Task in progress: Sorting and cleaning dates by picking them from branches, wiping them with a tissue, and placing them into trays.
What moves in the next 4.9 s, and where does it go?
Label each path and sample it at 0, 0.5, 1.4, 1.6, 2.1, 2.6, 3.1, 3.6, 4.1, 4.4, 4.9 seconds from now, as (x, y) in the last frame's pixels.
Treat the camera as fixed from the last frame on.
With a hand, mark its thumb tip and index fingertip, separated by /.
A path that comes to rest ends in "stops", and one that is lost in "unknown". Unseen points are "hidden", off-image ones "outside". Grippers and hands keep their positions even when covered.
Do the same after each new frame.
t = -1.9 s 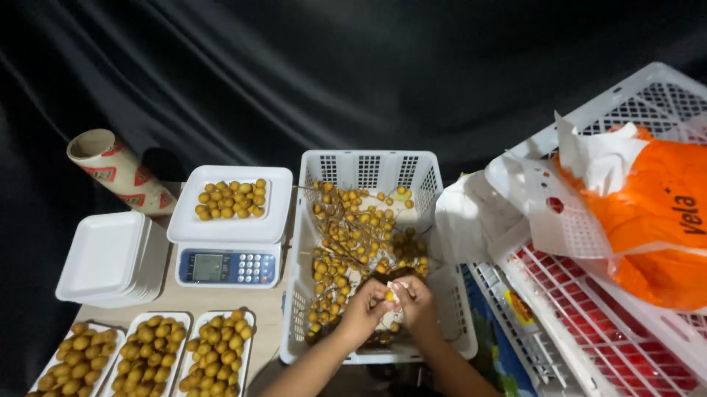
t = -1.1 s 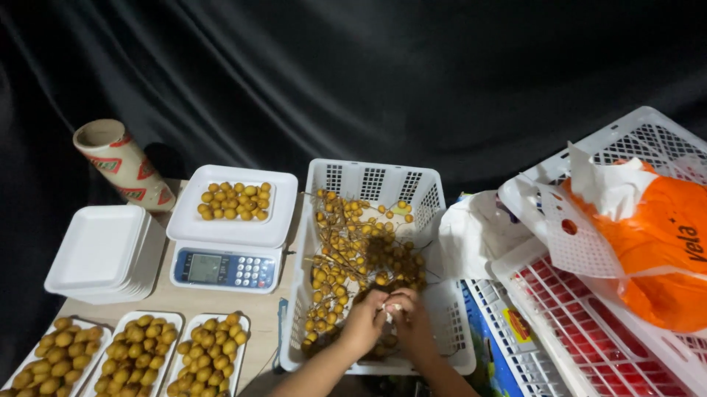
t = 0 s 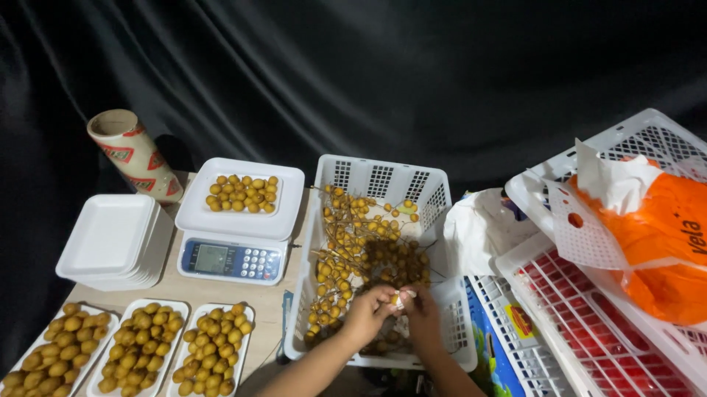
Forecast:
yellow date: (394, 299) (395, 301) (392, 292) (388, 289) (395, 296) (390, 299) (349, 260) (224, 190) hidden hidden hidden
small crumpled tissue: (403, 297) (403, 294) (409, 290) (399, 294) (405, 289) (398, 294) (420, 309) (420, 330) (435, 302) (455, 307) (447, 312)
left hand: (394, 305)/(395, 293) (395, 309)/(395, 293) (388, 296)/(393, 282) (384, 296)/(385, 279) (385, 293)/(394, 284) (397, 306)/(391, 298) (350, 268)/(350, 262) (226, 194)/(218, 186) (259, 201)/(251, 181) (371, 318)/(361, 317) (384, 344)/(374, 343)
right hand: (402, 293)/(401, 292) (402, 292)/(400, 293) (415, 284)/(411, 285) (389, 295)/(394, 286) (405, 289)/(402, 284) (393, 295)/(398, 292) (419, 309)/(418, 307) (420, 339)/(420, 332) (437, 320)/(440, 314) (450, 310)/(461, 322) (445, 312)/(455, 323)

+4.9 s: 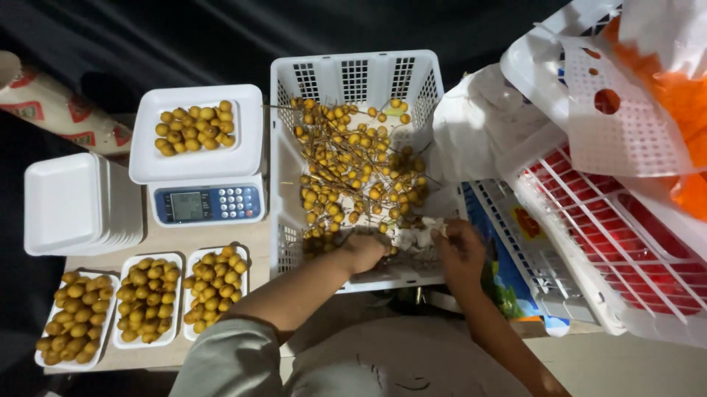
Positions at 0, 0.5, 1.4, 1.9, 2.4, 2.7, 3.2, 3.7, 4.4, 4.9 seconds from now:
small crumpled tissue: (437, 227) (441, 226) (438, 218) (383, 205) (386, 215) (375, 227) (414, 199) (392, 214) (389, 221) (389, 223)
yellow date: hidden hidden hidden (373, 203) (372, 207) (372, 210) (371, 214) (380, 212) stops
left hand: (386, 256)/(376, 255) (377, 256)/(381, 256) (387, 219)/(367, 231) (372, 208)/(379, 193) (378, 223)/(371, 205) (377, 233)/(372, 214) (376, 221)/(365, 208) (379, 215)/(381, 198) (373, 212)/(377, 207) (384, 221)/(383, 209)
right hand: (436, 227)/(447, 237) (441, 224)/(446, 231) (439, 218)/(438, 215) (387, 220)/(382, 209) (388, 218)/(381, 199) (373, 235)/(361, 228) (414, 199)/(424, 193) (390, 206)/(386, 198) (386, 212)/(381, 204) (386, 213)/(382, 205)

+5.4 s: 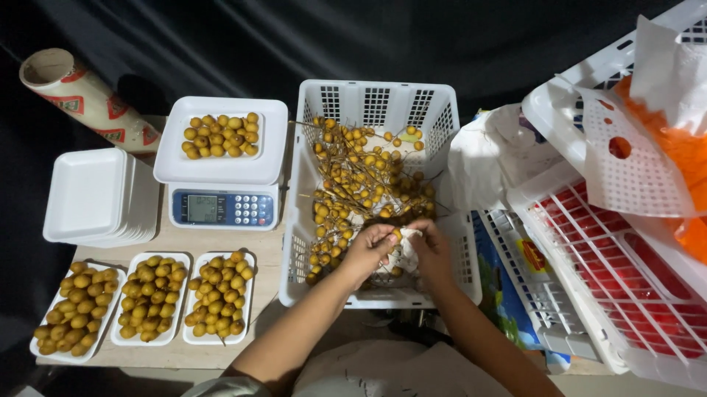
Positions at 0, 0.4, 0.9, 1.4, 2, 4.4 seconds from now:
left hand: (396, 236)/(397, 229) (388, 235)/(394, 227) (397, 242)/(400, 231) (400, 247)/(400, 235) (397, 250)/(391, 240) (315, 181)/(315, 173)

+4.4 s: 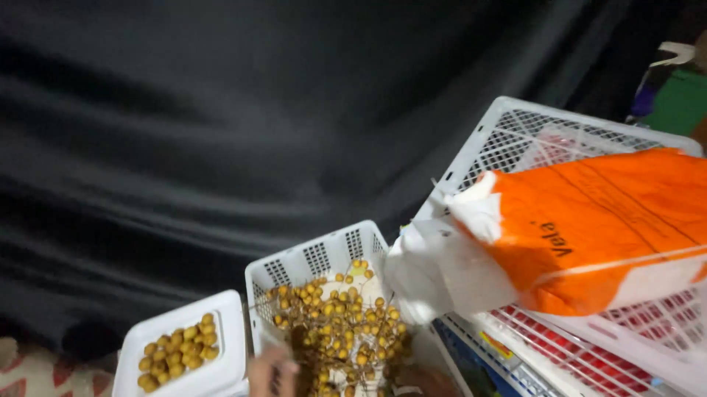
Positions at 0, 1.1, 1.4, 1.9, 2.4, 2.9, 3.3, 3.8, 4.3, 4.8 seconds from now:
white tissue sheet: (477, 207) (428, 170) (268, 192) (415, 386) (437, 365) (420, 356) (378, 356) (391, 351) (378, 357) (388, 369)
left hand: (287, 357)/(285, 348) (362, 183)/(363, 169) (274, 230)/(263, 231) (356, 369)/(359, 362) (337, 396)/outside (359, 376)/(355, 366) (384, 375)/(381, 362) (372, 373)/(369, 359) (378, 377)/(375, 364) (380, 378)/(377, 364)

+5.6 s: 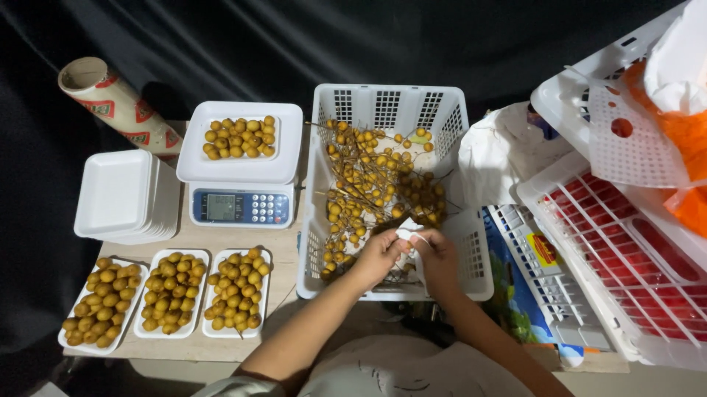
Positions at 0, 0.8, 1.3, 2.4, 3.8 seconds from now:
white tissue sheet: (411, 235) (409, 233) (406, 228) (405, 248) (403, 245)
left hand: (404, 243)/(410, 240) (408, 242)/(407, 230) (406, 241)/(400, 230) (398, 232)/(402, 227) (409, 247)/(405, 244)
right hand: (414, 233)/(411, 235) (410, 238)/(406, 229) (409, 240)/(405, 232) (423, 230)/(421, 223) (416, 232)/(413, 235)

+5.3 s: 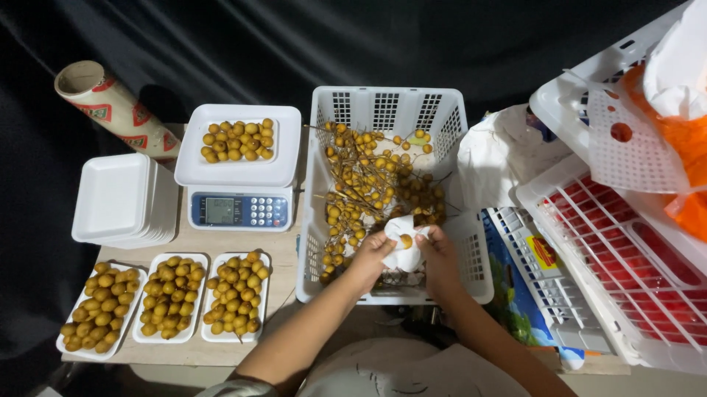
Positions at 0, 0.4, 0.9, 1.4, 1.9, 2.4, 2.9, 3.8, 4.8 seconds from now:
white tissue sheet: (402, 245) (396, 241) (393, 232) (393, 233) (391, 237) (393, 236) (391, 236) (393, 239) (384, 241)
left hand: (396, 238)/(403, 243) (398, 232)/(403, 233) (399, 232)/(400, 233) (400, 235)/(403, 234) (395, 233)/(400, 231) (398, 233)/(400, 230) (396, 232)/(398, 233) (393, 239)/(397, 240) (389, 241)/(377, 233)
right hand: (418, 234)/(415, 231) (400, 245)/(404, 233) (405, 246)/(405, 232) (405, 244)/(407, 232) (401, 245)/(404, 237) (409, 245)/(405, 228) (404, 242)/(402, 229) (412, 237)/(405, 228) (418, 237)/(414, 224)

